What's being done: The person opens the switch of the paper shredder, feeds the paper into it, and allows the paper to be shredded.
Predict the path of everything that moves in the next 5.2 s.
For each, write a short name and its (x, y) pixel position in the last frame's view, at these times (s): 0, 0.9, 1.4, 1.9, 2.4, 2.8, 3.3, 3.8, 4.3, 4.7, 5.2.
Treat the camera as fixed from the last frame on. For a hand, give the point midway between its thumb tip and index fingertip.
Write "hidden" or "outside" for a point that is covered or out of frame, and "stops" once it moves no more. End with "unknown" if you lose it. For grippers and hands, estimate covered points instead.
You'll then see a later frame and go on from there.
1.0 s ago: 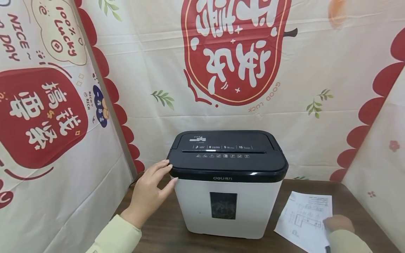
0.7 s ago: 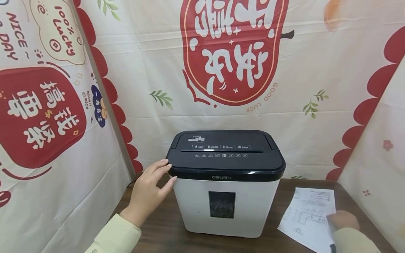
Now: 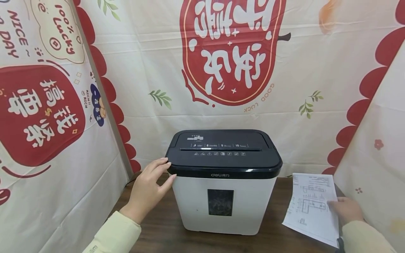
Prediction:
printed paper sheet: hidden (316, 190) (324, 178) (333, 165) (340, 153) (347, 139) (344, 123) (310, 115) (279, 109) (254, 109) (234, 110)
left hand: (178, 170) (178, 170) (180, 168) (183, 165) (189, 159) (194, 153) (201, 147) (211, 134) (217, 121) (223, 113) (219, 109)

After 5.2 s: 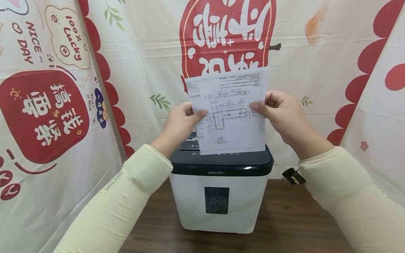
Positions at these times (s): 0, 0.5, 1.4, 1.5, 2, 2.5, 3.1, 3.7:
printed paper sheet: (228, 112) (222, 112) (219, 118) (219, 118) (216, 122) (215, 125) (215, 129) hidden
left hand: (215, 110) (210, 109) (209, 113) (209, 114) (207, 121) (205, 127) (205, 133) unknown
right hand: (255, 103) (247, 103) (242, 110) (242, 111) (238, 116) (237, 123) (236, 129) unknown

